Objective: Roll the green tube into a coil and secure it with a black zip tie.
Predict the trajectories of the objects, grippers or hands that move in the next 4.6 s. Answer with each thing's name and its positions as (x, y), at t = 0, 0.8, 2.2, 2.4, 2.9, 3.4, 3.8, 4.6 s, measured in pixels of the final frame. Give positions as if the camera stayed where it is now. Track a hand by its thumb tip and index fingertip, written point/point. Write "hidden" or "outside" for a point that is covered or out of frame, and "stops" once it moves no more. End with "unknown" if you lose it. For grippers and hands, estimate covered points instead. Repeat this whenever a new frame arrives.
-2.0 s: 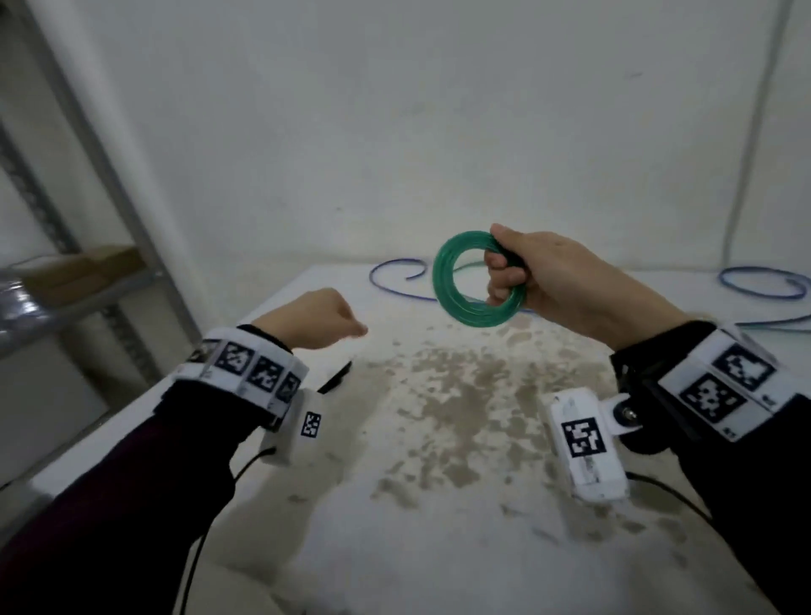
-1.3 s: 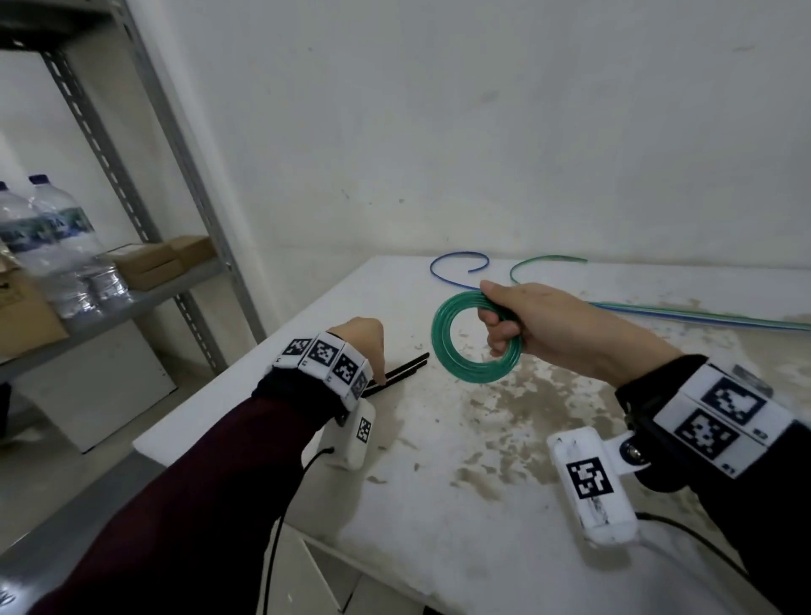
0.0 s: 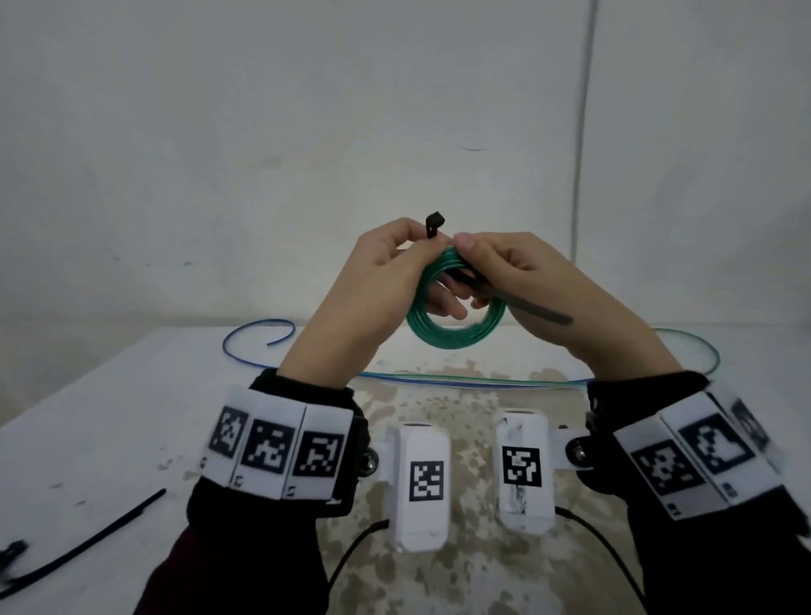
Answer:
coiled green tube: (455, 299) (443, 292) (432, 336) (442, 333) (440, 334) (446, 348) (434, 337) (512, 336)
black zip tie: (479, 281) (453, 240) (468, 282) (474, 272) (477, 242) (487, 252) (487, 234) (519, 251)
left hand: (439, 237)/(448, 258) (423, 222)/(445, 232) (455, 268)/(479, 278) (458, 264)/(474, 281) (450, 259)/(465, 280) (467, 273)/(471, 308) (470, 265)/(477, 291) (522, 257)/(540, 279)
right hand: (451, 232)/(467, 290) (447, 211)/(467, 264) (463, 241)/(462, 260) (486, 228)/(488, 243) (465, 230)/(475, 249) (477, 232)/(495, 256) (469, 238)/(485, 246) (539, 278)/(518, 303)

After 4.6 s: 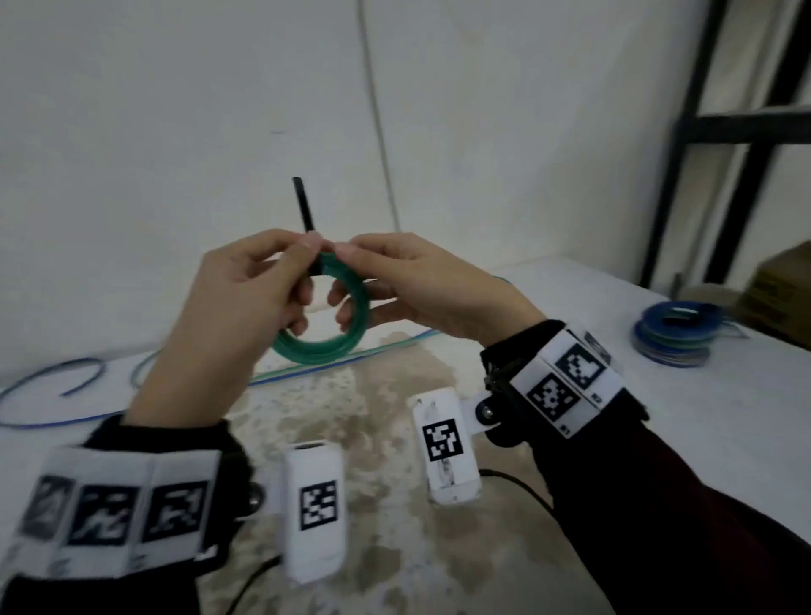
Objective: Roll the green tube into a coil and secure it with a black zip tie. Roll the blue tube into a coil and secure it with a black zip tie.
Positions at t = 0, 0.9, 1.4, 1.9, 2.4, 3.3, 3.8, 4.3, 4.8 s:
coiled green tube: (319, 309) (795, 349) (756, 375) (758, 373) hidden hidden hidden hidden hidden
black zip tie: (308, 228) outside outside outside hidden hidden hidden hidden hidden
long blue tube: (291, 373) (291, 373) (291, 373) (291, 373) (423, 327) (325, 230) (314, 210) (296, 191) (292, 188)
left hand: (312, 233)/(333, 252) (536, 355)/(549, 356) (520, 360)/(536, 363) (474, 333)/(487, 336) (412, 287)/(426, 305) (299, 224)/(310, 269) (284, 254)/(278, 277) (243, 209)/(251, 228) (248, 195)/(260, 215)
right hand: (334, 251)/(323, 278) outside (780, 363)/outside (511, 293)/(514, 299) (438, 314)/(437, 305) (324, 202)/(327, 193) (325, 208)/(348, 227) (328, 220)/(316, 222) (323, 213)/(319, 223)

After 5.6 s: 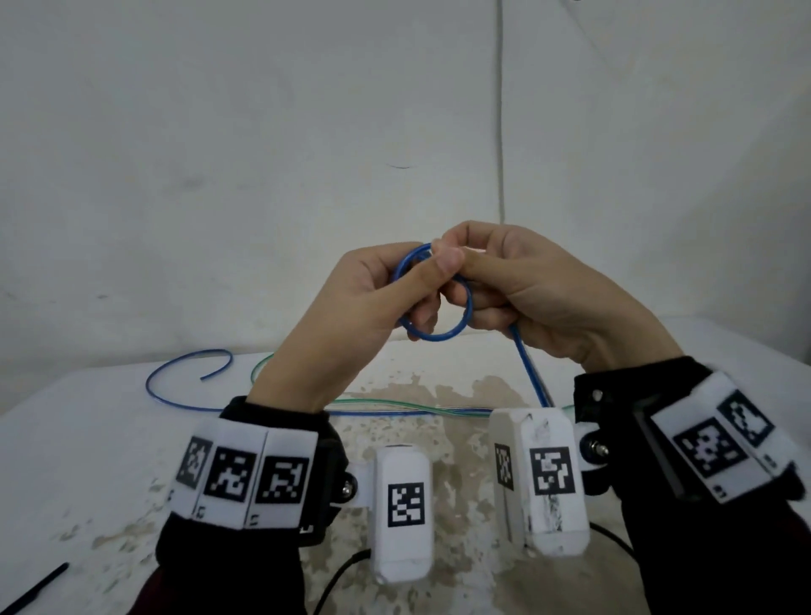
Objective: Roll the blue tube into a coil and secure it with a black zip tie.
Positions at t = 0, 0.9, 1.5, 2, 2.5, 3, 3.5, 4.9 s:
long blue tube: (433, 293) (410, 265) (403, 248) (419, 292) (417, 293) (434, 297) (422, 288) (414, 264)
left hand: (453, 252)/(461, 299) (411, 250)/(394, 297) (386, 214)/(401, 261) (409, 249)/(421, 297) (410, 238)/(399, 300) (419, 243)/(423, 287) (398, 240)/(405, 280) (378, 203)/(370, 259)
right hand: (438, 248)/(447, 261) (461, 226)/(451, 277) (425, 231)/(419, 273) (425, 247)/(433, 299) (427, 246)/(434, 294) (422, 228)/(439, 292) (427, 229)/(432, 287) (432, 214)/(427, 262)

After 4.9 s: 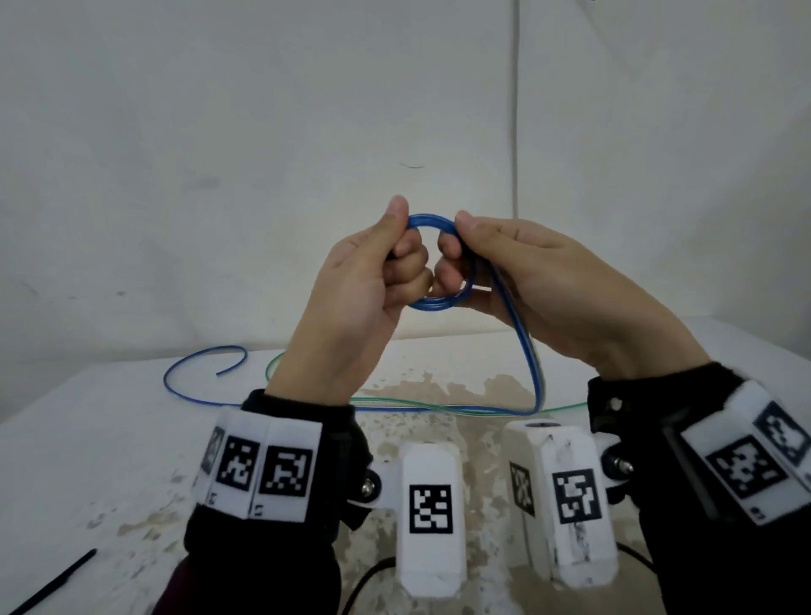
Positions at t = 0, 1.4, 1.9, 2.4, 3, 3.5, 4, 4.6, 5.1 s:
long blue tube: (433, 262) (394, 272) (392, 260) (445, 298) (435, 287) (435, 278) (413, 264) (426, 276) (423, 268)
left hand: (403, 202)/(396, 257) (371, 227)/(370, 265) (364, 210)/(370, 253) (424, 257)/(431, 300) (419, 231)/(426, 277) (416, 225)/(423, 269) (391, 209)/(394, 264) (401, 228)/(398, 273) (396, 223)/(398, 269)
right hand: (456, 214)/(451, 261) (424, 267)/(403, 276) (432, 238)/(392, 281) (447, 239)/(461, 290) (447, 228)/(443, 281) (450, 220)/(446, 277) (436, 240)/(405, 269) (446, 233)/(427, 274) (453, 227)/(449, 269)

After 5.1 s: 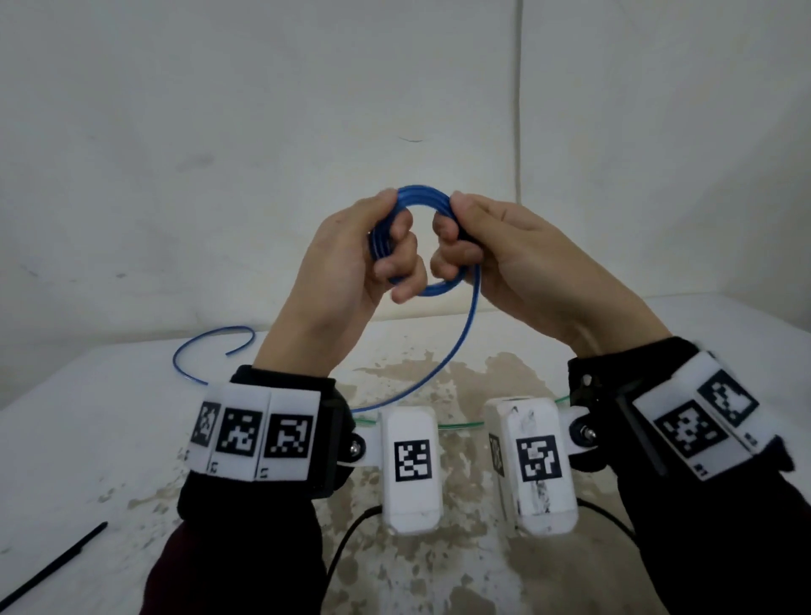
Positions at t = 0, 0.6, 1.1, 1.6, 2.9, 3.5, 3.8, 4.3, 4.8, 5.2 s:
long blue tube: (419, 241) (427, 246) (425, 251) (430, 252) (411, 245) (420, 249) (431, 263) (427, 279) (420, 263) (416, 244)
left hand: (392, 195)/(393, 243) (398, 187)/(385, 236) (404, 199)/(398, 246) (406, 202)/(400, 253) (397, 189)/(379, 238) (396, 191)/(391, 246) (416, 205)/(408, 261) (415, 215)/(415, 280) (417, 215)/(406, 269) (414, 190)/(422, 242)
right hand: (450, 198)/(446, 242) (444, 182)/(437, 240) (448, 199)/(436, 248) (447, 196)/(443, 243) (430, 211)/(408, 237) (443, 196)/(421, 244) (444, 201)/(437, 252) (432, 216)/(436, 266) (437, 207)/(430, 255) (455, 196)/(427, 249)

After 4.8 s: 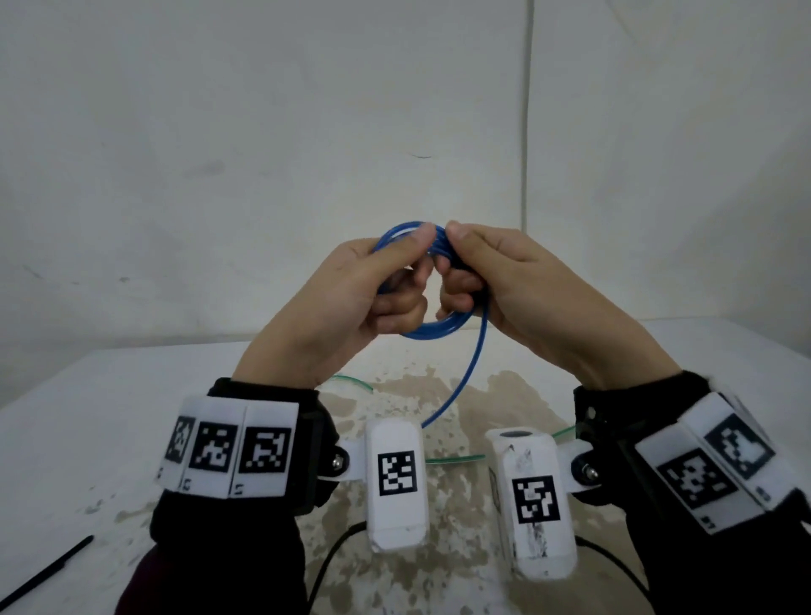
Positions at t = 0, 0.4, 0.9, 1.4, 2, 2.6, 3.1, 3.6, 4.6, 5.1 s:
long blue tube: (428, 280) (424, 261) (470, 236) (470, 224) (462, 284) (446, 283) (459, 272) (451, 307) (452, 320) (438, 294)
left hand: (427, 232)/(414, 286) (424, 207)/(430, 259) (438, 265)/(450, 254) (432, 239)/(441, 234) (431, 236)/(445, 267) (413, 228)/(422, 276) (430, 215)/(435, 269) (437, 265)/(456, 297) (450, 247)/(453, 303) (432, 238)/(432, 282)
right hand: (447, 224)/(438, 272) (465, 214)/(435, 267) (507, 187)/(488, 232) (514, 182)/(491, 222) (477, 223)/(475, 270) (462, 224)/(460, 271) (473, 205)/(467, 261) (444, 237)/(459, 291) (447, 237)/(457, 277) (448, 225)/(440, 273)

